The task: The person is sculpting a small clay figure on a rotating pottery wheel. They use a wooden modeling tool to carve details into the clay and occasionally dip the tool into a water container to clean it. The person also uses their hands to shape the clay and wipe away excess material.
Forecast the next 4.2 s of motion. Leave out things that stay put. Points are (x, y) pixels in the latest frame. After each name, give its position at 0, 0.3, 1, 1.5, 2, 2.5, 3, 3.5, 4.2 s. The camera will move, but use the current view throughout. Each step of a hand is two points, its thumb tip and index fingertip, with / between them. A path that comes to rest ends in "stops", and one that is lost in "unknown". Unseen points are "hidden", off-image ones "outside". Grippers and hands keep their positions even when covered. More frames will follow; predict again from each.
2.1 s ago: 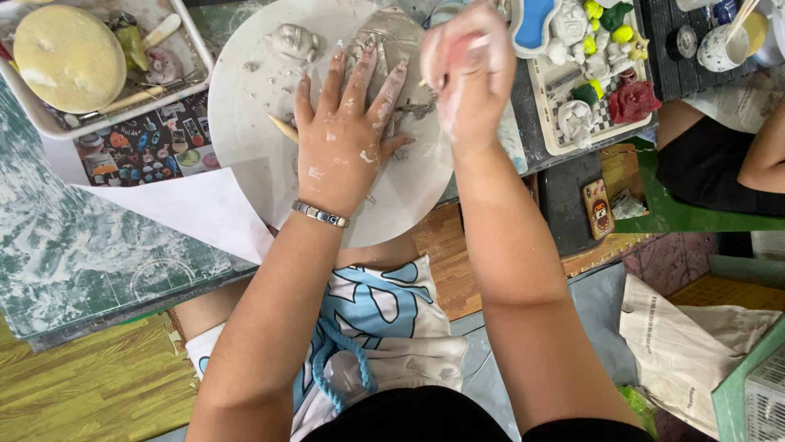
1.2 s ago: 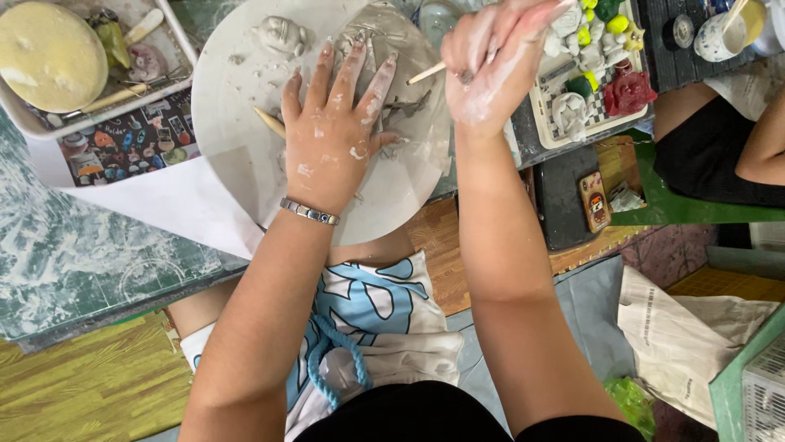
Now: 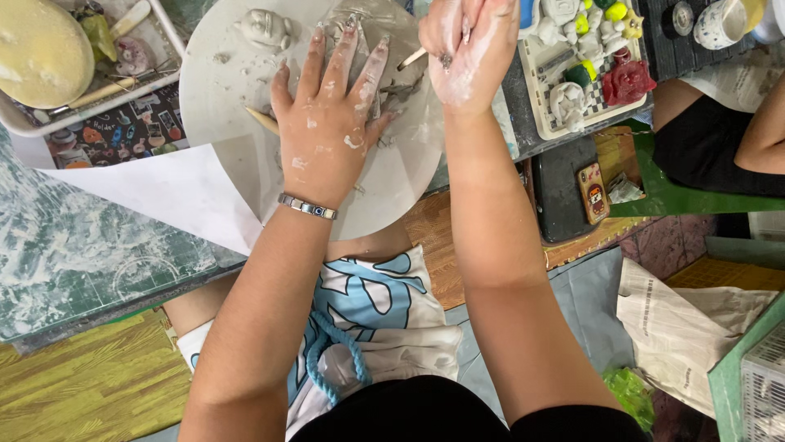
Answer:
thin wooden carving tool: (417, 55) (423, 51) (430, 45) (417, 79) (413, 79) (409, 79) (420, 67) (419, 66) hidden
left hand: (383, 114)/(380, 45) (388, 117)/(380, 46) (389, 114)/(388, 46) (383, 134)/(388, 61) (376, 121)/(383, 74) (382, 122)/(387, 59) (381, 119)/(385, 62) (380, 122)/(383, 62) (381, 123)/(380, 67)
right hand: outside/(476, 29) outside/(491, 16) outside/(496, 15) (532, 24)/(478, 55) (366, 127)/(375, 123) (502, 31)/(460, 62) (530, 1)/(487, 34) outside/(484, 27) (447, 40)/(417, 66)

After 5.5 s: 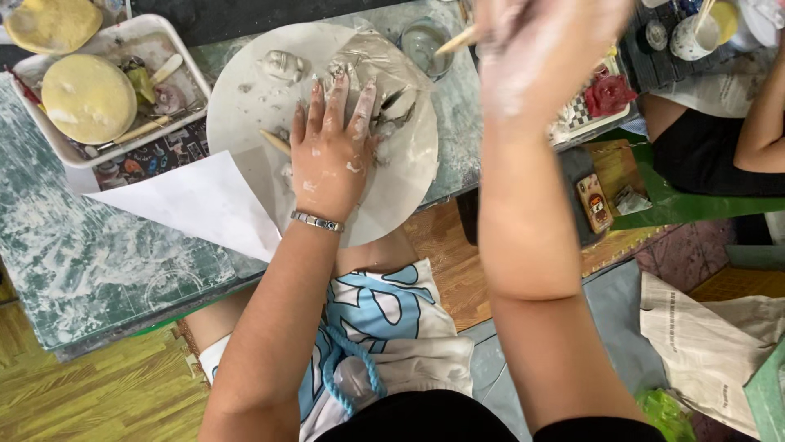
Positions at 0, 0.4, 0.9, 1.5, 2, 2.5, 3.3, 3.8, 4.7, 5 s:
flat wooden modeling tool: (461, 39) (426, 82) (425, 77) (425, 78) (421, 79) (421, 80) (412, 81) stops
right hand: outside/(506, 8) (502, 25)/(476, 42) (496, 13)/(469, 28) (499, 16)/(473, 34) (492, 19)/(468, 39) (499, 29)/(471, 48) (487, 36)/(460, 56) (486, 42)/(460, 66) (472, 72)/(443, 88) (428, 113)/(410, 120)

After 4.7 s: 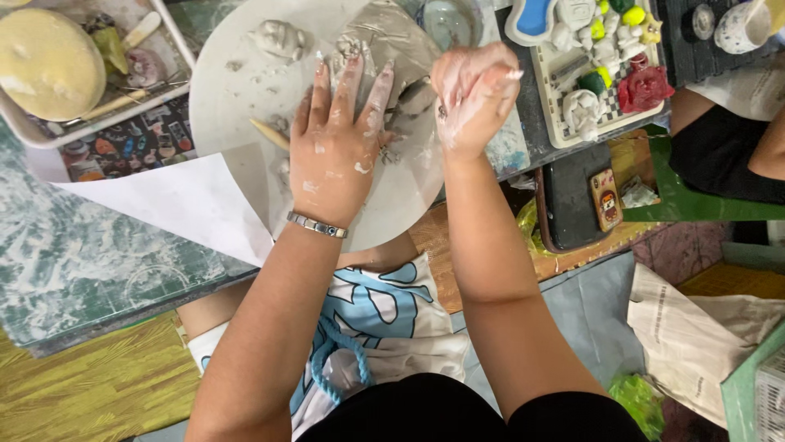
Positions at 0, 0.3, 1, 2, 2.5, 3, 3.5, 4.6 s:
flat wooden modeling tool: (428, 81) (434, 86) (452, 101) (304, 84) (305, 109) (299, 114) stops
left hand: (387, 137)/(386, 77) (385, 136)/(385, 72) (386, 140)/(389, 73) (301, 121)/(280, 122) (302, 116)/(284, 77) (370, 132)/(390, 75) (372, 125)/(394, 78) (376, 120)/(395, 76)
right hand: (506, 74)/(468, 87) (455, 121)/(430, 122) (561, 96)/(499, 97) (399, 121)/(407, 82) (405, 136)/(403, 98) (411, 120)/(404, 101) (409, 126)/(407, 116) (429, 135)/(423, 130)

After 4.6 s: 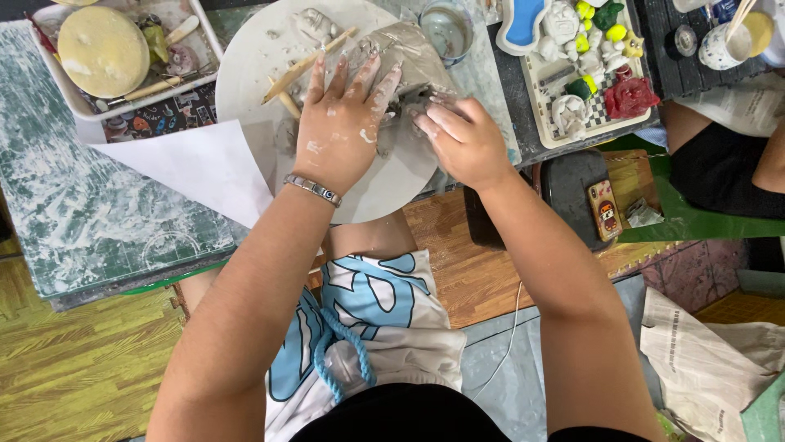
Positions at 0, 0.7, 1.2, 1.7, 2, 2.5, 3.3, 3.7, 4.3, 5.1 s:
flat wooden modeling tool: (308, 64) (308, 64) (308, 64) (308, 64) (308, 64) (308, 64) (283, 75) (281, 69) (381, 86) (422, 94)
small gray clay chunk: (420, 110) (401, 132) (316, 149) (260, 115) (286, 128) stops
left hand: (377, 110)/(394, 69) (355, 112)/(374, 67) (258, 132)/(256, 95) (229, 136)/(217, 96) (266, 134)/(219, 78) (312, 112)/(289, 65) (286, 108)/(254, 58) (292, 110)/(245, 54) (365, 139)/(345, 78) (384, 120)/(378, 49)
right hand: (426, 124)/(419, 118) (404, 143)/(416, 110) (313, 158)/(315, 122) (259, 123)/(255, 89) (279, 111)/(275, 80) (408, 119)/(416, 96) (317, 76)/(299, 58) (313, 68)/(309, 51) (414, 90)/(417, 86) (456, 115)/(458, 107)

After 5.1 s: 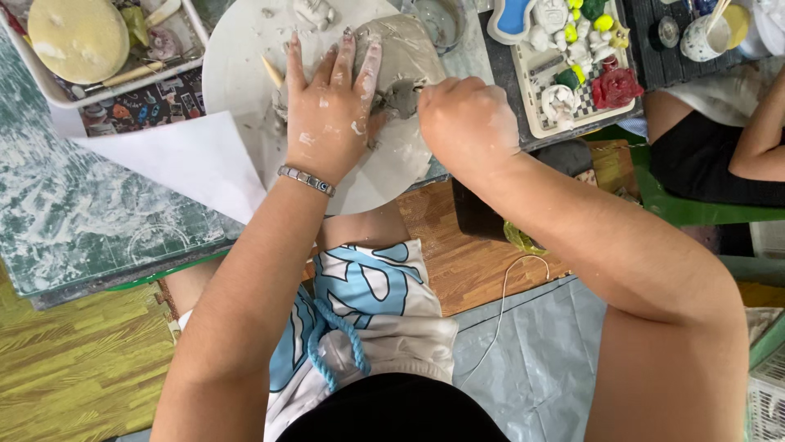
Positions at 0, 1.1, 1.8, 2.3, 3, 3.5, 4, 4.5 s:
flat wooden modeling tool: (420, 88) (434, 92) (420, 99) (434, 97) (410, 96) (416, 90) (415, 88) (414, 79)
left hand: (379, 115)/(374, 42) (382, 123)/(378, 47) (369, 110)/(370, 50) (378, 121)/(367, 50) (378, 126)/(369, 55) (378, 122)/(370, 55) (377, 118)/(370, 54) (370, 106)/(360, 53)
right hand: (452, 110)/(455, 103) (468, 97)/(458, 87) (433, 120)/(440, 119) (479, 113)/(476, 102) (463, 110)/(463, 110) (468, 91)/(455, 85) (457, 84)/(448, 79) (431, 80)/(443, 74)

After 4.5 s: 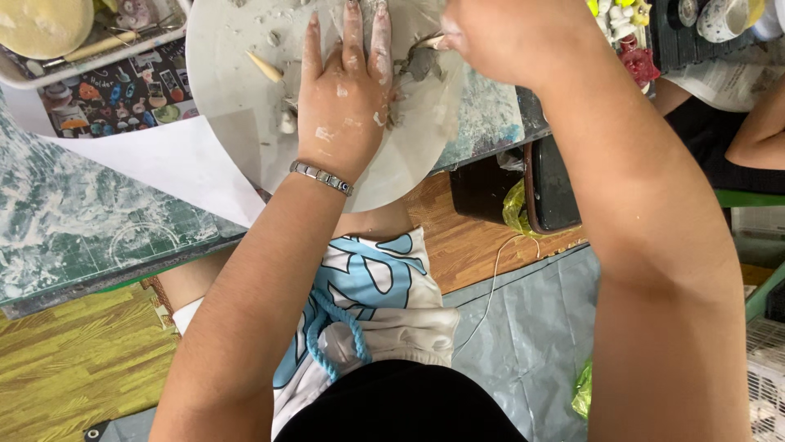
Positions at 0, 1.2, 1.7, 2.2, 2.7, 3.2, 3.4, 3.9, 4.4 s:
flat wooden modeling tool: (433, 42) (435, 64) (477, 53) (460, 66) (463, 67) (463, 62) (463, 70) (459, 91) (455, 108)
left hand: (380, 74)/(373, 9) (386, 86)/(367, 12) (385, 90)/(369, 9) (385, 97)/(373, 12) (388, 101)/(378, 13) (388, 94)/(375, 11) (384, 91)/(374, 14) (373, 85)/(370, 23) (374, 79)/(372, 19)
right hand: (451, 44)/(465, 36) (477, 86)/(476, 82) (511, 70)/(531, 70) (504, 87)/(504, 83) (481, 66)/(497, 69) (488, 65)/(498, 64) (483, 69)/(499, 80) (467, 89)/(482, 103) (456, 99)/(468, 127)

